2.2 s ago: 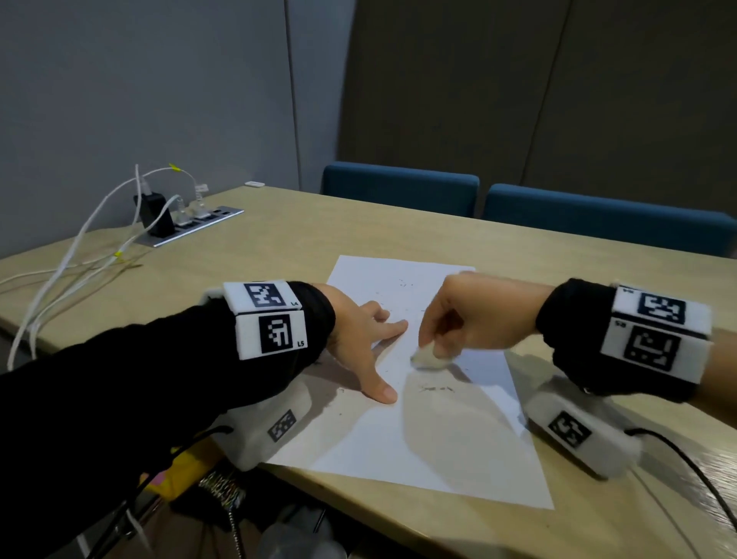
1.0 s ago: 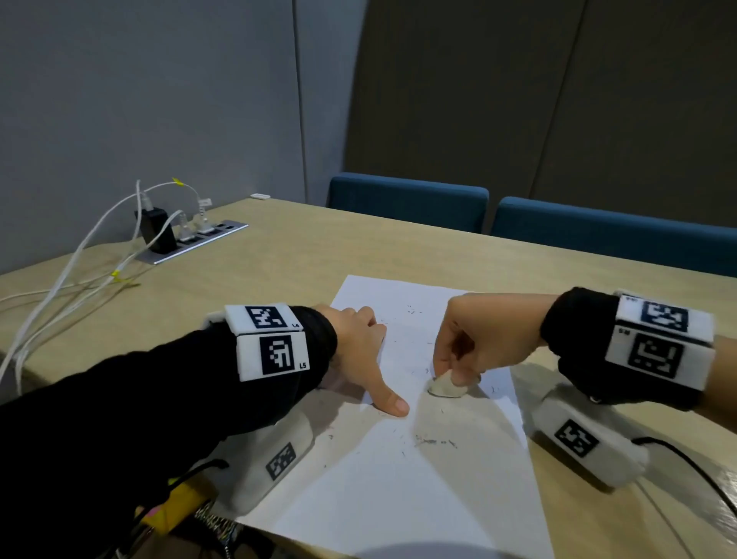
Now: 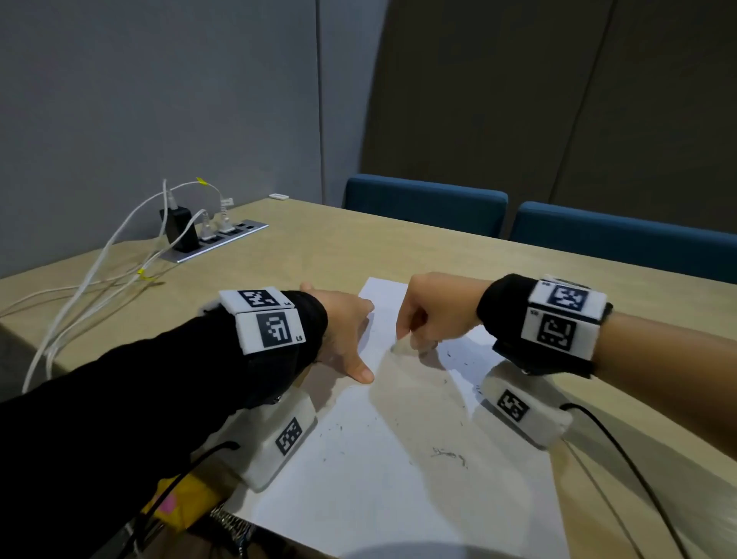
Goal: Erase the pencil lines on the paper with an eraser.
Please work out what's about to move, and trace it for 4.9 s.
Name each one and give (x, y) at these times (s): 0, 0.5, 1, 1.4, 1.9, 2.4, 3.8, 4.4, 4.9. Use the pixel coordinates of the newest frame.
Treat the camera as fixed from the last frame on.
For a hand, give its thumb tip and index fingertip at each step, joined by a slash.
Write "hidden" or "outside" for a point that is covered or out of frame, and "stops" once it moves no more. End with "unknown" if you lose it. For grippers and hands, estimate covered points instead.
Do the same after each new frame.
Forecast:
small white eraser: (405, 345) (415, 333) (461, 349) (468, 352) (437, 341) (435, 307) (443, 339) (451, 343) (462, 358)
left hand: (375, 379)/(363, 317) (374, 380)/(369, 319) (368, 379)/(416, 340) (431, 396)/(389, 354) (433, 396)/(395, 353) (418, 361)/(403, 323) (420, 359)/(396, 335) stops
right hand: (411, 340)/(403, 343) (421, 327)/(409, 328) (468, 342)/(455, 341) (475, 345)/(458, 342) (445, 328)/(433, 328) (438, 305)/(435, 304) (444, 331)/(441, 335) (450, 338)/(447, 339) (470, 357)/(457, 355)

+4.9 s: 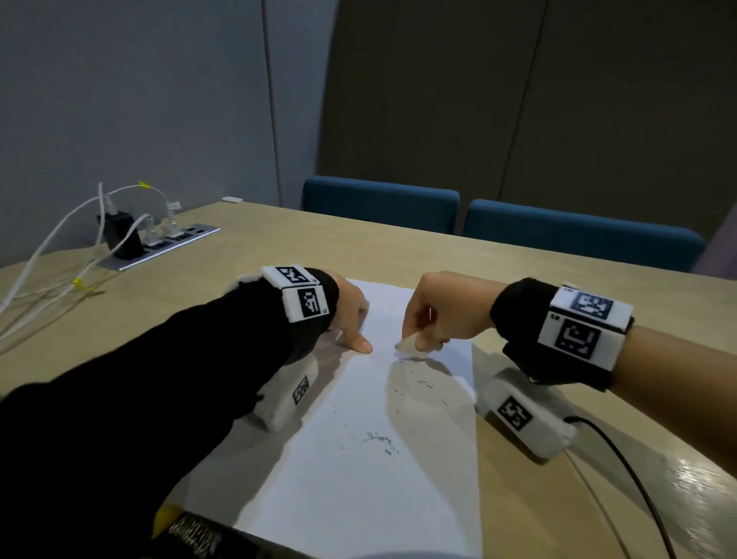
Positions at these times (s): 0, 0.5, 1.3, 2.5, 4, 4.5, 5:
white sheet of paper: (368, 388) (370, 396) (376, 382) (373, 383) (381, 362) (381, 364) (377, 373)
small white eraser: (410, 346) (415, 376) (419, 317) (389, 305) (475, 304) (416, 307) (368, 323)
left hand: (374, 351)/(349, 329) (356, 408)/(358, 345) (337, 348)/(347, 319) (344, 323)/(330, 333) (336, 375)/(309, 343) (347, 372)/(311, 339) (375, 338)/(368, 346)
right hand: (417, 344)/(406, 344) (422, 375)/(413, 373) (424, 310)/(418, 307) (404, 302)/(398, 305) (483, 294)/(481, 295) (430, 299)/(427, 295) (383, 316)/(375, 310)

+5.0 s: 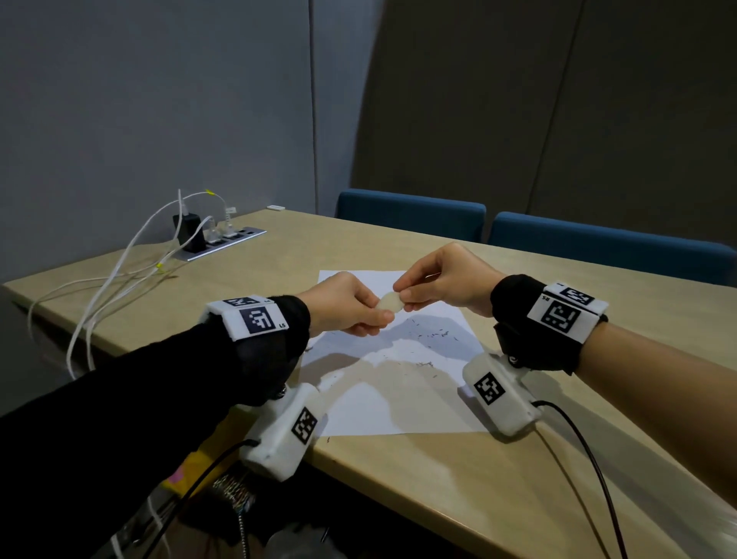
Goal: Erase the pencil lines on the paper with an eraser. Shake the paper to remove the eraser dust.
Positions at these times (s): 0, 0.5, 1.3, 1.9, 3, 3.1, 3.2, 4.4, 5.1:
white sheet of paper: (391, 343) (391, 343) (391, 343) (391, 343) (392, 345) (392, 344) (392, 342) (384, 301) (381, 220)
small white eraser: (390, 303) (419, 300) (489, 314) (476, 312) stops
left hand: (396, 316)/(389, 323) (372, 304)/(373, 318) (365, 314)/(372, 309) (365, 305)/(354, 321) (343, 356)/(311, 335) (343, 357)/(312, 337) (345, 356)/(315, 338) (326, 287)/(325, 283) (316, 216)/(310, 202)
right hand: (403, 298)/(396, 293) (431, 289)/(427, 289) (502, 305)/(499, 301) (454, 300)/(473, 308) (432, 326)/(457, 328) (428, 322)/(451, 323) (431, 313)/(452, 316) (442, 291)/(441, 280) (429, 220)/(428, 210)

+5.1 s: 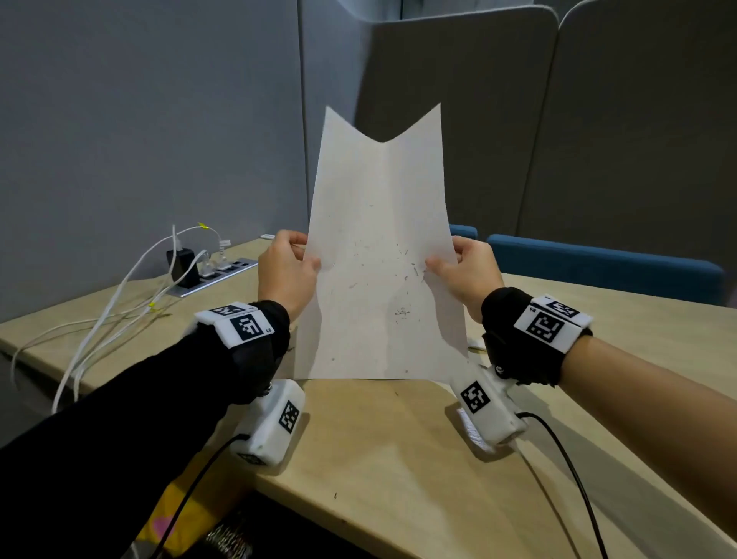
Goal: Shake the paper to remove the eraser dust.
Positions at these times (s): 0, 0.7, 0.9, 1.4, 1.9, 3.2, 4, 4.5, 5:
white sheet of paper: (380, 256) (380, 218) (378, 216) (382, 201) (380, 209) (376, 214) (369, 204) (369, 210) (379, 247)
left hand: (314, 252)/(308, 238) (311, 236)/(302, 220) (311, 238)/(300, 221) (308, 227)/(289, 208) (304, 245)/(291, 224) (301, 253)/(291, 234) (307, 259)/(300, 241) (301, 251)/(288, 234) (305, 279)/(308, 290)
right hand: (428, 254)/(426, 243) (423, 250)/(418, 242) (426, 250)/(423, 244) (432, 247)/(429, 245) (434, 247)/(431, 248) (430, 264)/(428, 264) (430, 257)/(428, 255) (435, 264)/(428, 269) (452, 281)/(442, 285)

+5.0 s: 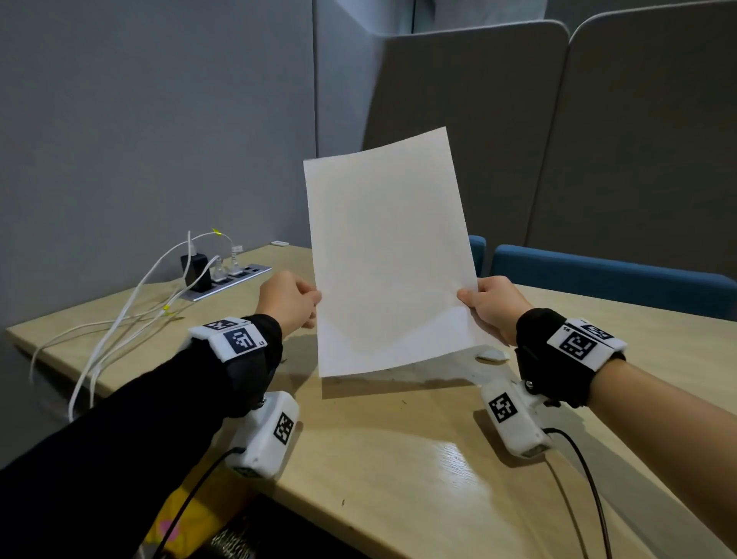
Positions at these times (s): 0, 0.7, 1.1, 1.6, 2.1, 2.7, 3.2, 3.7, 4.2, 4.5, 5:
white sheet of paper: (389, 256) (378, 287) (372, 298) (379, 297) (364, 298) (366, 254) (369, 238) (373, 251) (385, 316) (381, 329) (381, 318)
left hand: (316, 286)/(318, 297) (320, 279)/(317, 285) (316, 278)/(315, 279) (327, 276)/(334, 281) (313, 266)/(318, 273) (302, 246)/(308, 256) (305, 234)/(310, 247) (311, 249)/(298, 237) (317, 272)/(286, 258) (309, 282)/(279, 266) (312, 277)/(291, 269)
right hand: (461, 290)/(451, 295) (448, 299)/(446, 317) (444, 282)/(447, 289) (383, 276)/(396, 255) (381, 307)/(378, 302) (422, 274)/(434, 281) (431, 256)/(428, 261) (445, 250)/(442, 259) (447, 291)/(452, 311) (443, 294)/(455, 318) (447, 287)/(464, 310)

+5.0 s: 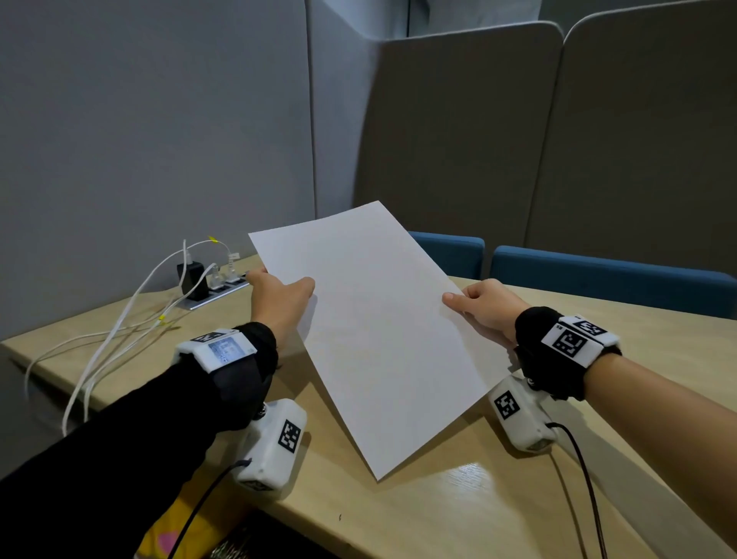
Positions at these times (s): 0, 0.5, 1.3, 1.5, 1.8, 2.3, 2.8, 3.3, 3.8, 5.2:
white sheet of paper: (378, 325) (371, 325) (368, 360) (373, 366) (377, 374) (387, 396) (399, 409) (396, 410) (397, 408) (390, 390)
small white eraser: (490, 361) (490, 361) (490, 361) (487, 363) (481, 362) (398, 345) (381, 349) (366, 349) (367, 347) (434, 334)
left hand: (308, 285)/(286, 276) (291, 287)/(269, 250) (297, 310)/(320, 286) (300, 313)/(324, 290) (304, 321)/(330, 303) (321, 358)/(351, 342) (371, 381)/(362, 346) (372, 385)/(360, 342) (370, 386)/(358, 347) (344, 337)/(347, 322)
right hand: (444, 292)/(462, 315) (456, 304)/(445, 319) (477, 354)/(468, 341) (484, 371)/(474, 354) (484, 369)/(486, 363) (402, 342)/(390, 348) (385, 351)/(387, 353) (377, 350)/(370, 347) (375, 348)/(370, 346) (440, 335)/(439, 334)

